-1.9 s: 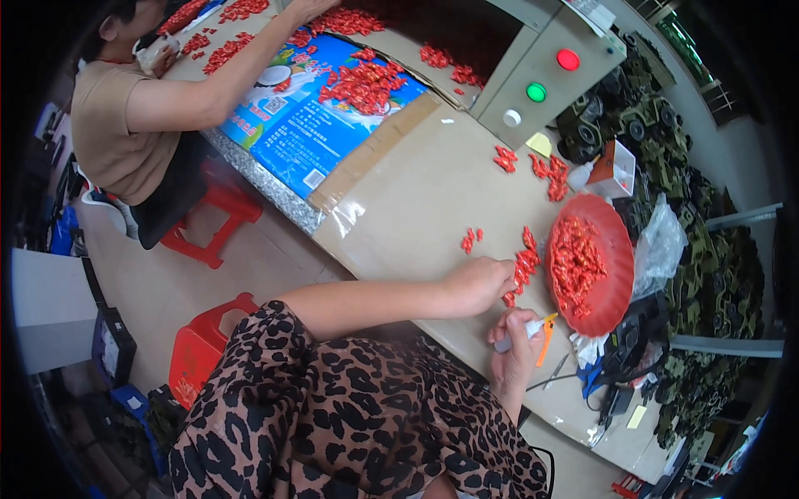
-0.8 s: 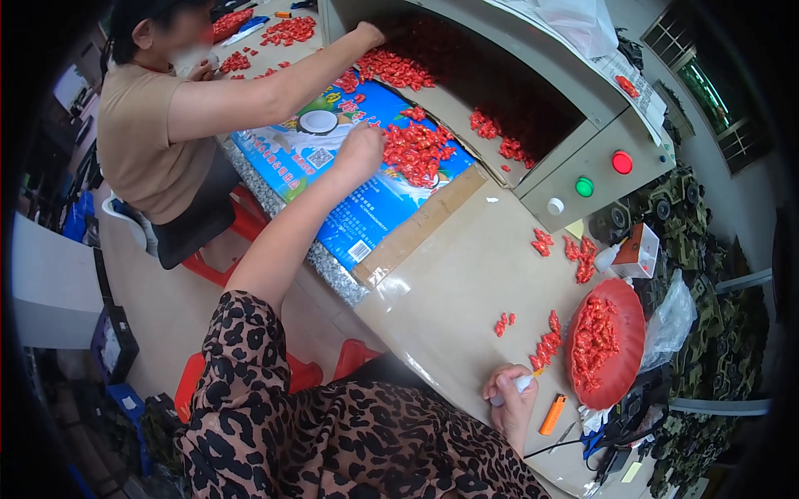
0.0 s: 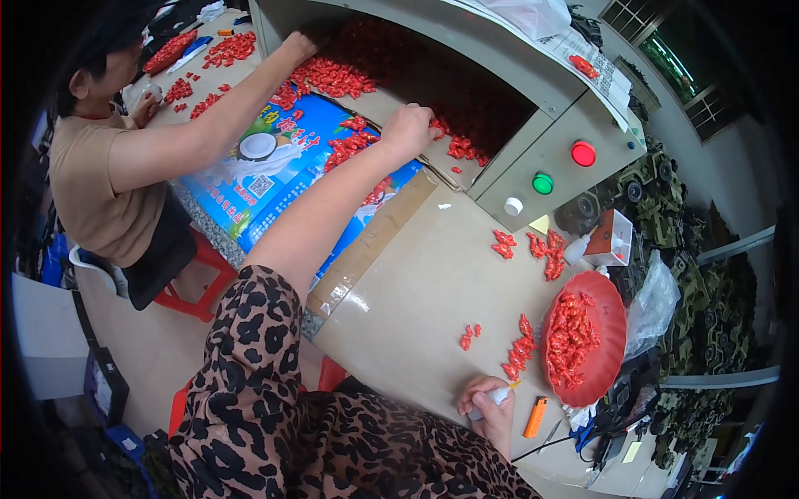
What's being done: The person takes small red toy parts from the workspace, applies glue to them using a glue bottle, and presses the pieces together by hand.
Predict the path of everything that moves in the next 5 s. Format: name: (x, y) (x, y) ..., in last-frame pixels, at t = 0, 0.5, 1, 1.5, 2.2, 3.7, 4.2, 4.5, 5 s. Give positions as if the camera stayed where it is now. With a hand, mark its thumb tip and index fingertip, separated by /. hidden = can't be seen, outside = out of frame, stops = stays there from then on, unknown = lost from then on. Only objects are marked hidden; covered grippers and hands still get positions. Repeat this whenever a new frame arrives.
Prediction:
red plastic toy figure: hidden (432, 124) (446, 261) (464, 342) (455, 334) (431, 275) (425, 247) stops
left hand: (437, 131)/(429, 125) (430, 132)/(426, 127) (441, 256)/(445, 259) (453, 334)/(460, 324) (445, 331)/(457, 315) (426, 279)/(428, 263) (422, 259)/(422, 232) stops

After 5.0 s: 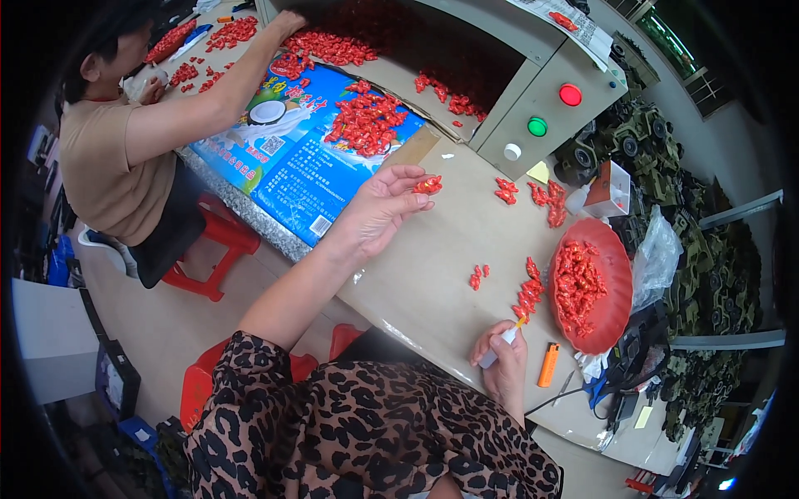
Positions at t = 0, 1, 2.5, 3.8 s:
red plastic toy figure: (427, 186) (447, 199) (522, 239) (522, 239)
left hand: (426, 199)/(422, 173) (443, 209)/(444, 188) (440, 130)/(442, 124) (470, 286)/(484, 285)
right hand: (496, 337)/(496, 335) (493, 340)/(493, 336) (499, 342)/(498, 338) (517, 344)/(513, 322)

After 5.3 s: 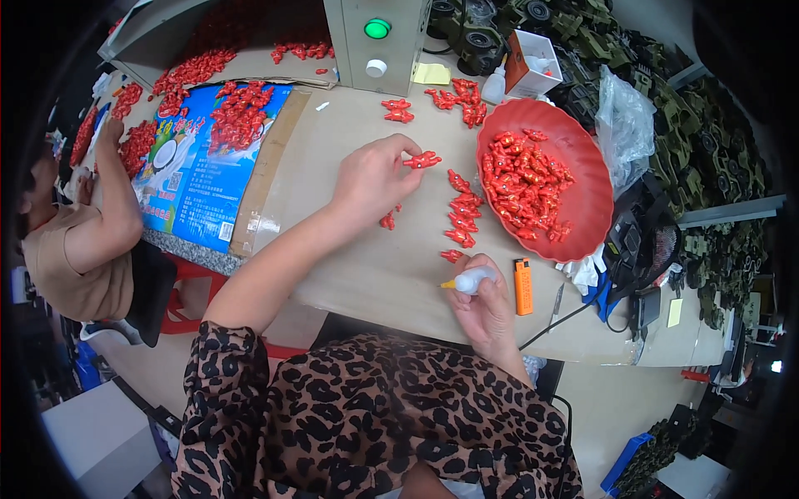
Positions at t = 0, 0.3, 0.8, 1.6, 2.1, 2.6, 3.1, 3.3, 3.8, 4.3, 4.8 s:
small white glue bottle with yellow nozzle: (473, 281) (473, 282) (472, 280) (474, 279) (475, 276) (491, 280) stops
red plastic toy figure: (423, 160) (400, 175) (387, 162) (365, 157) (341, 152) (266, 124) (217, 115) (201, 113) (205, 118) (204, 120) (218, 112)
small red plastic toy part: hidden (359, 182) (348, 170) (328, 168) (312, 167) hidden hidden hidden hidden hidden hidden
left hand: (418, 173)/(414, 159) (400, 192)/(392, 171) (390, 179)/(380, 161) (369, 174)/(357, 156) (346, 168)/(332, 152) (275, 135)/(264, 130) (229, 120)/(217, 122) (212, 116)/(202, 118) (216, 122)/(202, 125) (214, 123)/(205, 126) (228, 117)/(220, 117)
right hand: (491, 285)/(474, 272) (492, 285)/(474, 272) (490, 283)/(473, 272) (492, 282)/(473, 272) (495, 279)/(476, 267) (511, 281)/(490, 273) (511, 280)/(497, 270) stops

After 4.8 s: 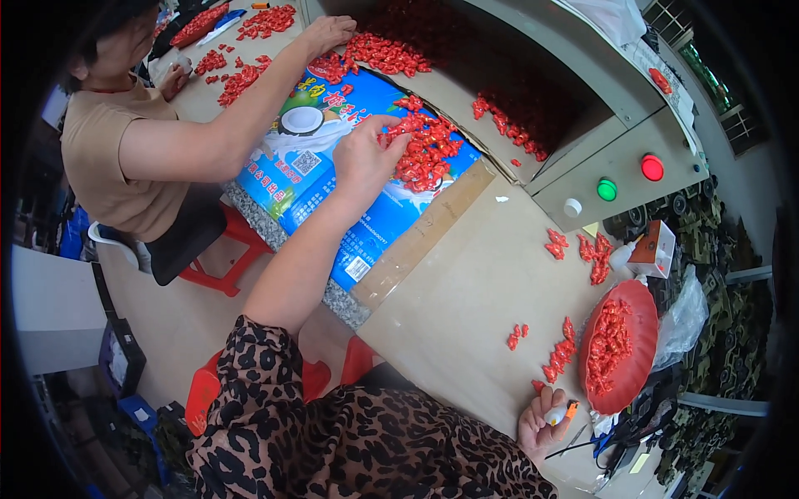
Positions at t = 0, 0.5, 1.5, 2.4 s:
left hand: (409, 138)/(396, 128) (406, 134)/(390, 125) (355, 159)/(345, 152) (520, 350)/(528, 331)

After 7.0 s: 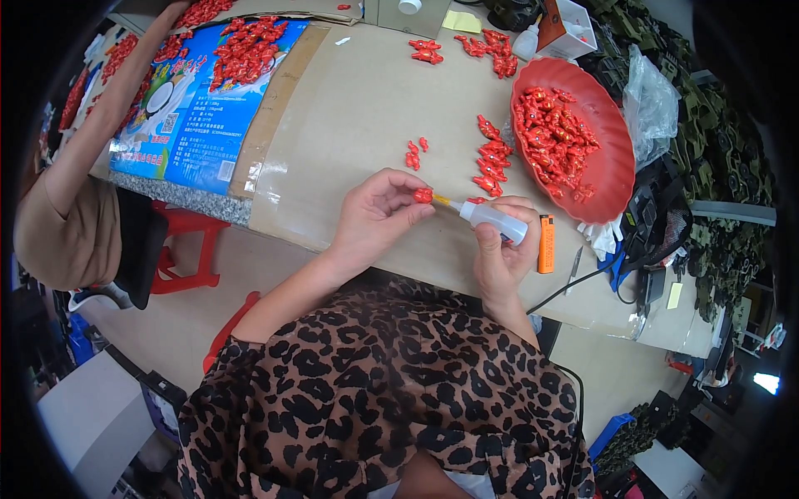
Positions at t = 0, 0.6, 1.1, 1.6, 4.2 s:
small white glue bottle with yellow nozzle: (492, 221) (500, 219) (496, 219) (505, 208) hidden
left hand: (427, 210)/(424, 187) (426, 208)/(423, 185) (426, 208)/(423, 185) (425, 201)/(429, 181) (412, 180)/(424, 200)
right hand: (483, 228)/(501, 211) (497, 223)/(510, 208) (491, 224)/(503, 209) (513, 211)/(510, 198) unknown

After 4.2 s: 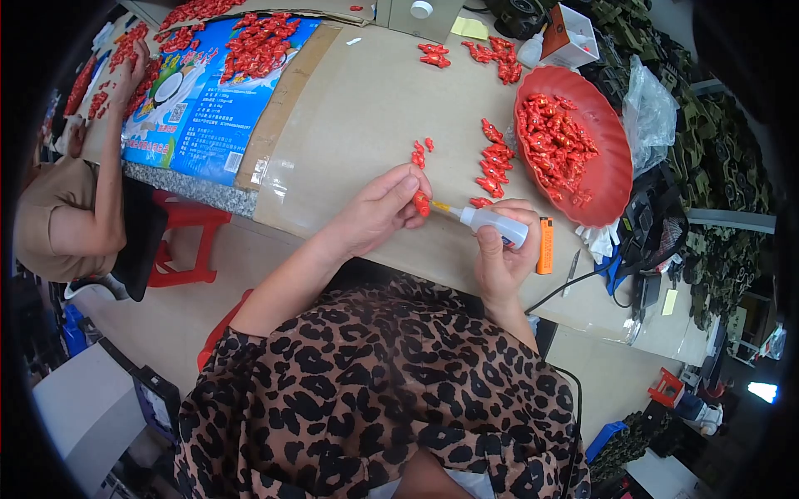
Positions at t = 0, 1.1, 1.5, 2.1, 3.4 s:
small red plastic toy part: (421, 203) (424, 201) (424, 201) (430, 189) (427, 193)
left hand: (417, 178)/(428, 198) (414, 180)/(426, 193) (414, 182)/(426, 193) (423, 196)/(429, 179) (427, 206)/(426, 174)

